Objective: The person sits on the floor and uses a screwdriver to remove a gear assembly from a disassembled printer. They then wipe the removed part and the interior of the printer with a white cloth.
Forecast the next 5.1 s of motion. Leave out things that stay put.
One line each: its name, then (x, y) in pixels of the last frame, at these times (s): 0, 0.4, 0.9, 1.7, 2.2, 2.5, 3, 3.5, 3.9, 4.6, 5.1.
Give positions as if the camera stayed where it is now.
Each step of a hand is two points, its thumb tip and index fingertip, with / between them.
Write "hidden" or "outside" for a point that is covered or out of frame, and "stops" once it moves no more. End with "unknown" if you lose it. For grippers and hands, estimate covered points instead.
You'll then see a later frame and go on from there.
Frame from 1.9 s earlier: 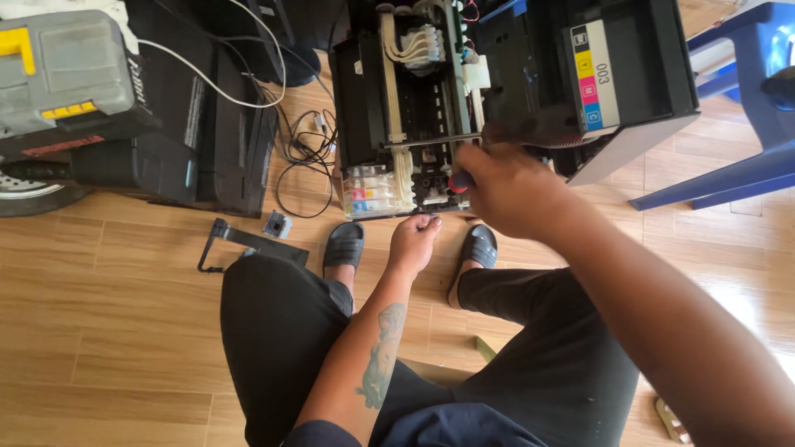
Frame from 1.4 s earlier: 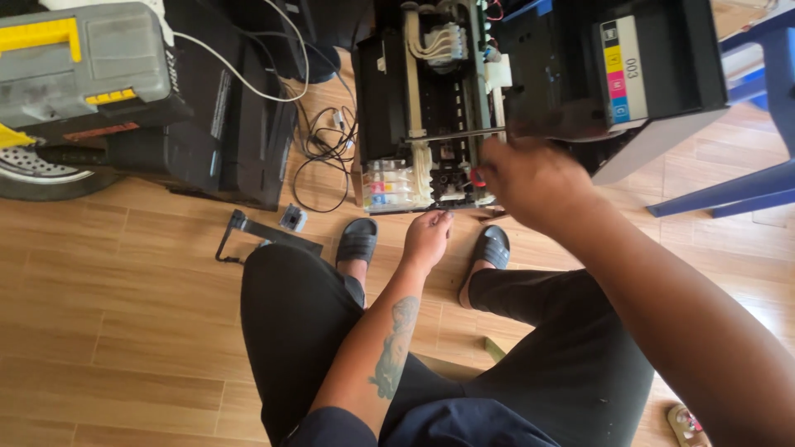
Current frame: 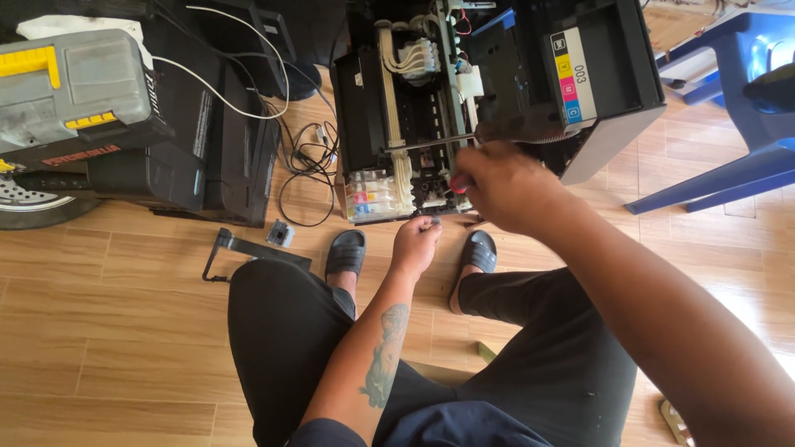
red and blue screwdriver: (458, 183) (462, 180) (466, 183) (484, 215) (451, 208) (448, 207) (444, 204) (440, 200) (431, 205) (431, 216) (432, 205)
left hand: (440, 226)/(440, 224) (440, 227)/(440, 224) (440, 228)/(438, 225) (437, 224)/(442, 226) (425, 231)/(429, 228) (419, 228)/(426, 229) (416, 228)/(425, 227) (416, 231)/(428, 228) (416, 230)/(427, 227) (415, 220)/(425, 217) (413, 221)/(423, 216)
right hand: (468, 188)/(461, 174) (462, 179)/(471, 157) (490, 187)/(470, 174) (513, 222)/(505, 197) (470, 217)/(464, 196) (467, 215)/(459, 195) (462, 212)/(453, 190) (449, 214)/(462, 177) (444, 208)/(425, 197) (450, 219)/(420, 209) (442, 220)/(426, 192)

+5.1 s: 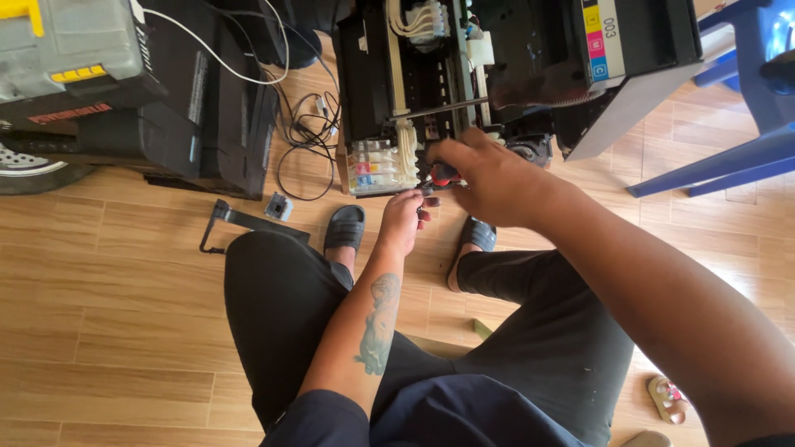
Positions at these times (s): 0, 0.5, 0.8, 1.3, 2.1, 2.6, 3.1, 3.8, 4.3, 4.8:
red and blue screwdriver: (441, 176) (438, 176) (438, 177) (445, 173) (449, 177) (456, 174) (482, 193) (404, 159) outside outside
left hand: (418, 197)/(429, 192) (419, 198)/(430, 193) (420, 198)/(432, 193) (420, 199)/(431, 194) (422, 202)/(434, 197) (422, 202)/(434, 197) (434, 203)/(440, 209) (269, 171)/(280, 182) (7, 11)/(17, 16) (67, 35)/(69, 36)
right hand: (451, 192)/(436, 162) (449, 176)/(469, 156) (448, 182)/(469, 159) (454, 174)/(471, 150) (469, 197)/(453, 155) (481, 178)/(455, 169) (517, 196)/(503, 180) (448, 159)/(469, 140) outside outside

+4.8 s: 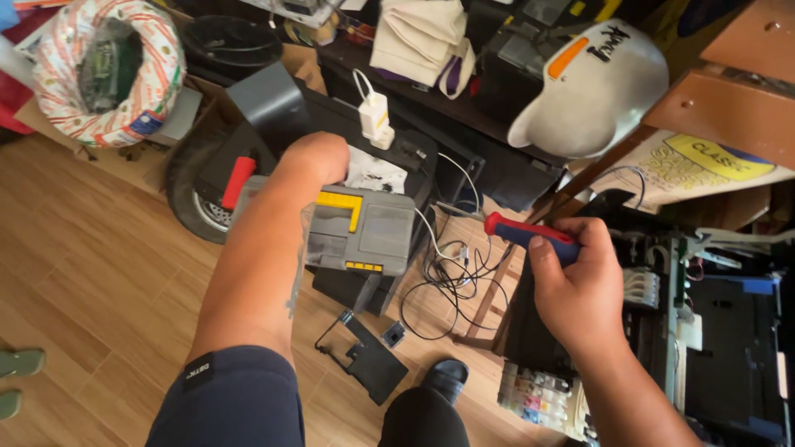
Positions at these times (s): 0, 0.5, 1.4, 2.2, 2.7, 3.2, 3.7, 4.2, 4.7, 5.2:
red and blue screwdriver: (512, 230) (548, 268) outside (582, 434) (586, 431) (587, 430) (586, 423) (594, 431) (602, 441) outside
black and white gear assembly: (600, 410) (600, 410) (600, 410) (601, 390) (603, 389) (606, 390) (602, 389) (607, 395) (608, 409) (614, 428)
left hand: (334, 169)/(333, 167) (379, 117)/(372, 120) (609, 431)/(587, 429) (568, 383)/(566, 391) (566, 384)/(563, 395) (568, 385)/(566, 396) (568, 384)/(568, 396) (575, 391)/(570, 409) (577, 402)/(573, 420) (582, 423)/(580, 438)
right hand: (535, 238)/(558, 227) (585, 293)/(593, 290) outside (616, 411)/(621, 398) (613, 407)/(621, 399) (617, 405)/(622, 398) (606, 398)/(618, 392) (619, 406)/(626, 402) (623, 405)/(630, 395) (625, 414)/(630, 410)

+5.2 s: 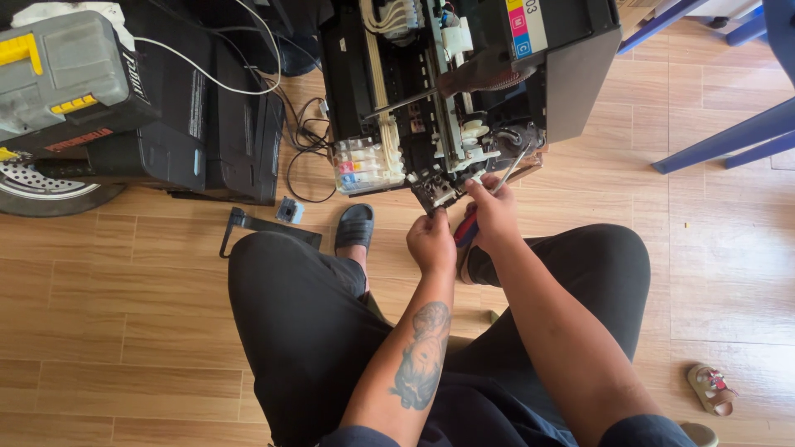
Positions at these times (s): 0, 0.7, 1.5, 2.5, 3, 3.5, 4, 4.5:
red and blue screwdriver: (471, 220) (492, 236) (495, 260) (424, 237) (424, 225) (426, 292) (435, 295) (442, 299)
black and white gear assembly: (439, 190) (453, 223) (453, 256) (360, 302) (349, 295) (337, 278) (364, 274) (375, 280)
left hand: (440, 210)/(447, 224) (440, 260)/(442, 258) (431, 238)/(437, 252) (308, 275)/(388, 258) (309, 278)/(387, 245) (307, 280)/(367, 218) (332, 265)/(398, 218) (350, 270)/(418, 233)
right hand: (469, 182)/(478, 179) (477, 208)/(482, 195) (471, 241)/(478, 229) (392, 255)/(383, 217) (386, 231)/(374, 196) (412, 268)/(391, 240) (417, 257)/(401, 241) (429, 306)/(405, 257)

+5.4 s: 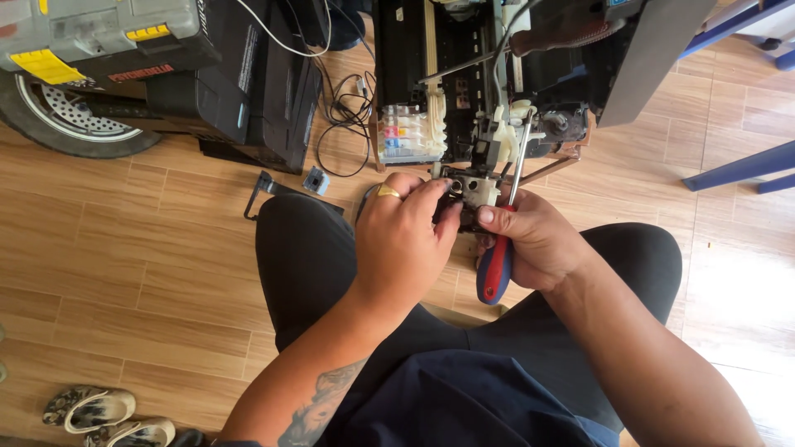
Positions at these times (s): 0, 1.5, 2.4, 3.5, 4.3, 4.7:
red and blue screwdriver: (501, 242) (404, 235) (394, 210) (140, 4) outside outside
black and white gear assembly: (476, 189) (373, 167) (358, 147) (192, 97) (176, 83) (229, 56)
left hand: (455, 204)/(445, 181) (353, 200)/(338, 197) (321, 167)/(316, 163) (191, 135)/(172, 127) (168, 114)/(147, 106) (215, 86)/(195, 77)
right hand: (484, 212)/(472, 198) (371, 204)/(373, 192) (352, 172)/(361, 168) (164, 21)/outside outside (304, 58)/(267, 81)

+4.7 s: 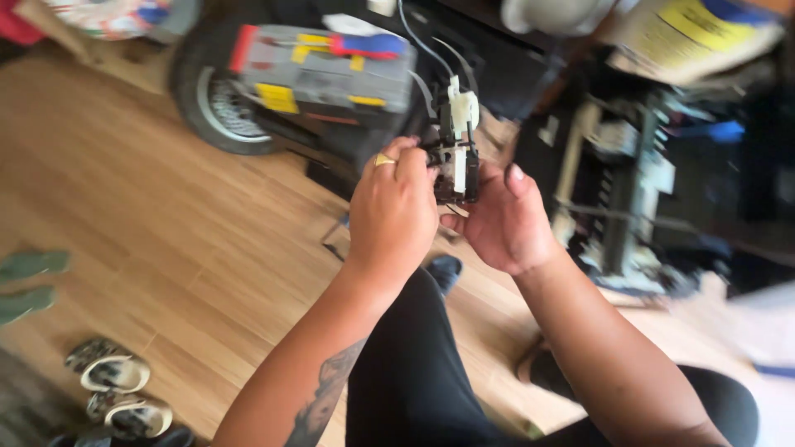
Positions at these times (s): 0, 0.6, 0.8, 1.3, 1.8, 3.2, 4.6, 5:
black and white gear assembly: (457, 151) (641, 217) (661, 236) (628, 239) (593, 226) (592, 235) (634, 241) (650, 242)
left hand: (433, 168)/(422, 157) (604, 229)/(599, 214) (624, 237)/(616, 224) (606, 247)/(597, 240) (581, 235)/(572, 229) (542, 251)/(551, 249) (598, 278)/(602, 243) (607, 274)/(608, 252)
right hand: (515, 174)/(463, 171) (659, 249)/(648, 222) (655, 277)/(697, 246) (610, 264)/(614, 244) (573, 248)/(586, 237) (583, 262)/(605, 252) (617, 274)/(658, 257) (618, 281)/(649, 263)

